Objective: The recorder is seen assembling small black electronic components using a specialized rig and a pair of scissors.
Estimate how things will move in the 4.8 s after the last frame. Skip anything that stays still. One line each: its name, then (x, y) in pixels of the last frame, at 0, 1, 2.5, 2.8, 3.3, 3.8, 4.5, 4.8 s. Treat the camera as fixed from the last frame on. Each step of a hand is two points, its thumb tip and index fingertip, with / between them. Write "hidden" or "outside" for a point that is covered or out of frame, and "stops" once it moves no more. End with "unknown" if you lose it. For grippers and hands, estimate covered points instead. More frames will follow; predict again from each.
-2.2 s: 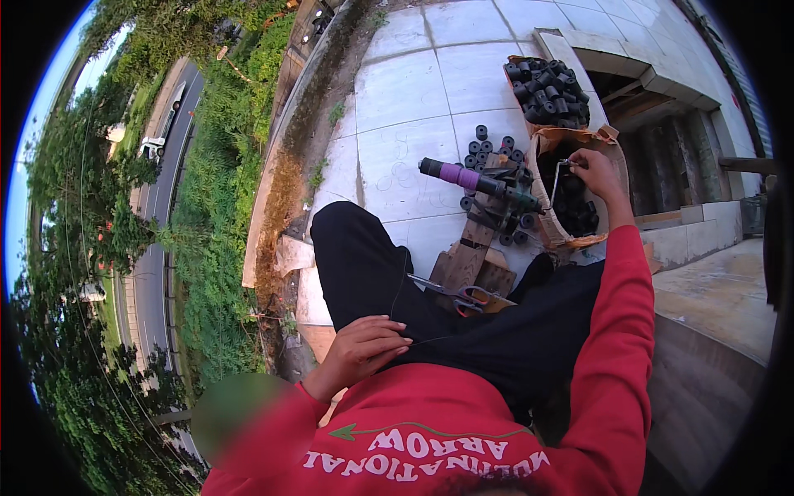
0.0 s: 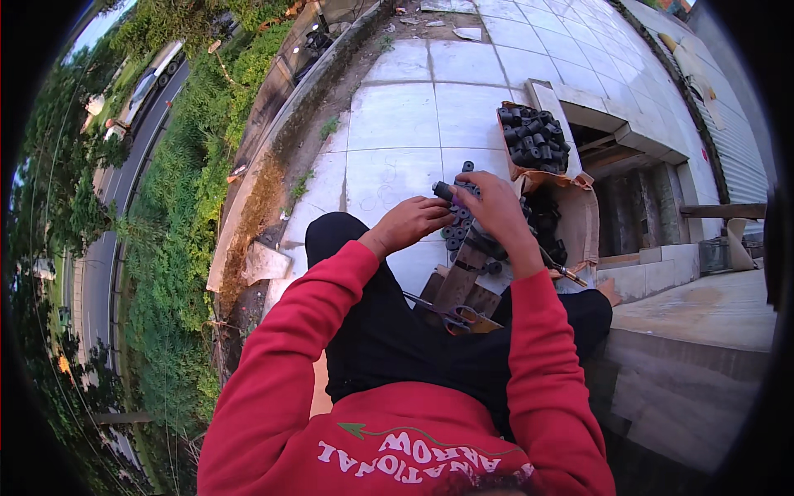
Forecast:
small black roll of wound strip: (444, 191) (446, 197) (408, 195) (404, 195) (395, 198) (402, 198) (416, 207) (429, 209)
left hand: (435, 226)/(450, 219) (449, 191)/(454, 188) (424, 196)/(426, 191) (424, 202)/(426, 192) (410, 204)/(413, 196) (422, 197)/(417, 199) (429, 205)/(428, 200) (440, 209)/(440, 203)
right hand: (462, 196)/(467, 185) (449, 201)/(466, 179) (415, 209)/(409, 207) (410, 213)/(408, 208) (409, 212)/(403, 209) (411, 229)/(406, 230) (533, 209)/(540, 203) (538, 206)/(544, 200)

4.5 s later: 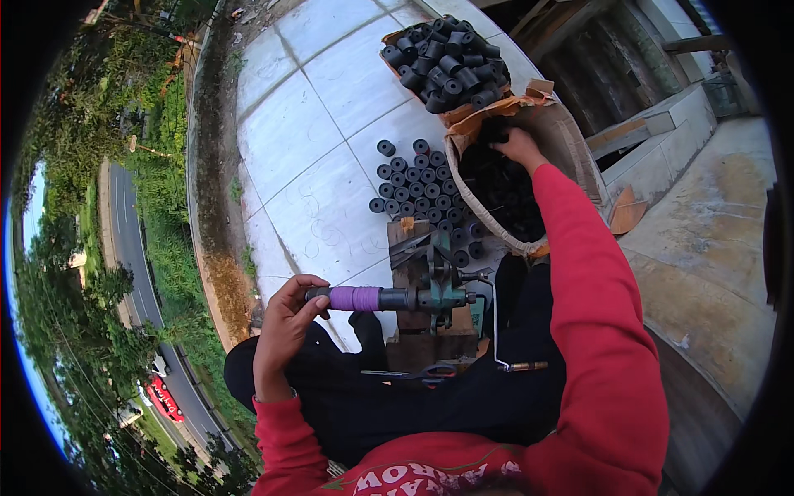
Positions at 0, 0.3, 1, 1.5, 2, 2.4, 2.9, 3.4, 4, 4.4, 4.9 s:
black spool of strip: (495, 131) (503, 127) (484, 181) (365, 346) (363, 342) (352, 303) hidden hidden hidden hidden hidden
small black roll of wound strip: (318, 296) (330, 293) (317, 273) (334, 259) (331, 259) (329, 256) hidden hidden hidden hidden (344, 270)
left hand: (325, 298)/(323, 285) (338, 295)/(337, 280) (332, 265)/(329, 250) (336, 259)/(341, 260) (334, 257)/(343, 268) (339, 254)/(335, 264) (346, 263)/(343, 262) (347, 278)/(346, 276) (354, 280)/(350, 278) (357, 277)/(354, 274) (349, 265)/(350, 267)
right hand: (490, 147)/(496, 132) (493, 142)/(498, 128) (527, 196)/(478, 162) (373, 362)/(367, 334) (363, 349)/(355, 303) (360, 305)/(327, 279) (373, 290)/(366, 275) (382, 305)/(376, 292) (383, 312)/(377, 301) (354, 294)/(347, 283) (340, 314)/(343, 310)

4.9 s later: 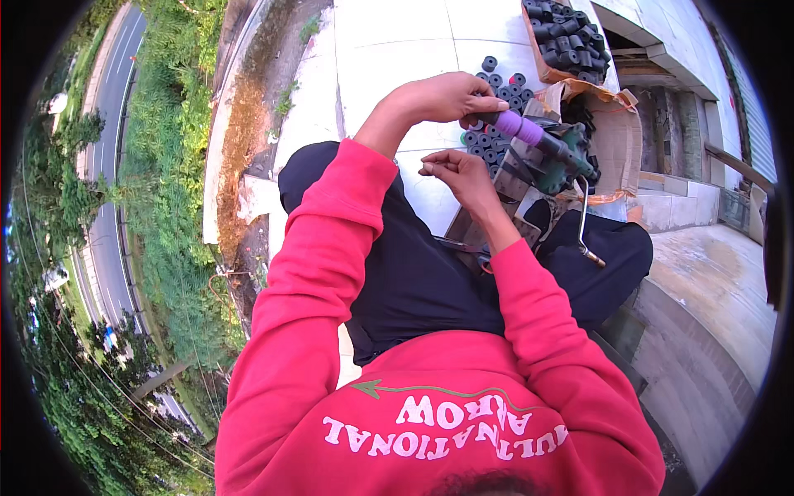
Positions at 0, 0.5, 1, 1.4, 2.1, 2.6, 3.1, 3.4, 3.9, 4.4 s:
left hand: (508, 108)/(483, 117) (502, 101)/(488, 109) (494, 97)/(484, 100) stops
right hand: (425, 163)/(422, 163) (492, 190)/(492, 188) (511, 150)/(506, 144) (509, 127)/(504, 120) (511, 120)/(506, 111) (516, 116)/(513, 105) (493, 124)/(482, 116) (494, 124)/(490, 115) (487, 118)/(472, 117) (491, 111)/(477, 113)

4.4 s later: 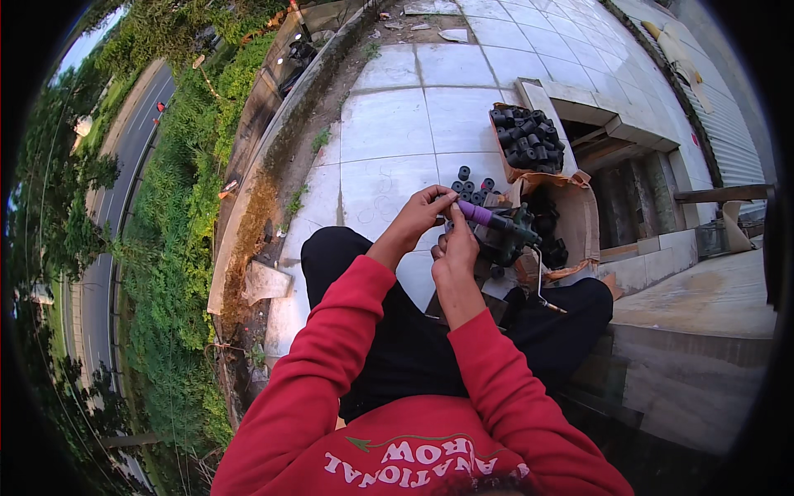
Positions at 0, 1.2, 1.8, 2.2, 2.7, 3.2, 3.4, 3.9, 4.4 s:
metal crank handle of the winding rig: (540, 288) (538, 266) (541, 286) (539, 285) (536, 286) (535, 286) (535, 286) hidden hidden
left hand: (454, 195)/(456, 199) (458, 199)/(457, 196) (455, 197)/(457, 193) (456, 193)/(460, 200) (455, 196)/(457, 205) (451, 197)/(455, 201) (447, 195)/(452, 200) (449, 197)/(454, 201) (418, 177)/(448, 206)
right hand: (457, 205)/(447, 208) (518, 289)/(528, 266) (539, 303)/(543, 306) (538, 304)/(541, 306) (532, 308)/(537, 310) (531, 306)/(536, 308) (531, 306)/(536, 309) (516, 258)/(525, 245) (447, 200)/(446, 185)

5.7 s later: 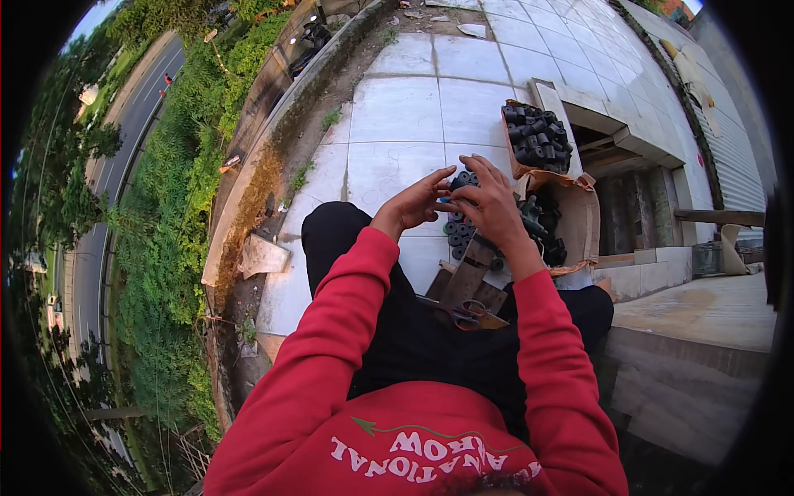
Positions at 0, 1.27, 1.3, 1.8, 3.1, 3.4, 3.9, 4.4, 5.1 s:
left hand: (450, 165)/(457, 190) (469, 190)/(469, 196) (468, 190)/(468, 195) (467, 188)/(469, 194) (453, 192)/(463, 190) (453, 195)/(464, 196) (452, 206)/(462, 209) (463, 213)/(471, 217) (467, 211)/(475, 217)
right hand: (461, 201)/(460, 197) (539, 312)/(544, 303) (540, 311)/(545, 302) (543, 309)/(545, 301) (463, 192)/(466, 179) (457, 187)/(468, 182) stops

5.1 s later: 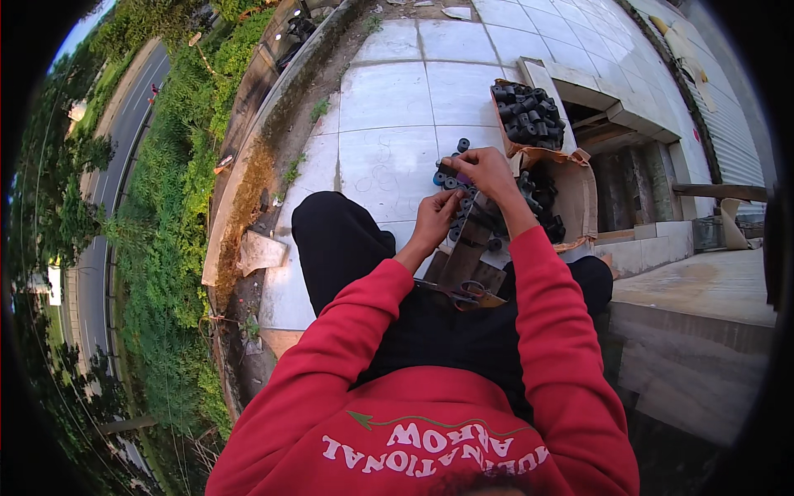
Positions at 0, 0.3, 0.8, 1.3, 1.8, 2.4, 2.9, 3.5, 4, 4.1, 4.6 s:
left hand: (460, 192)/(468, 197) (442, 193)/(450, 194) (467, 195)/(474, 198) (459, 192)/(466, 198) (455, 179)/(464, 189) (450, 172)/(459, 184) (451, 167)/(460, 168) (439, 150)/(438, 151) (439, 180)/(438, 175) (442, 182)/(442, 175) (444, 198)/(445, 189)

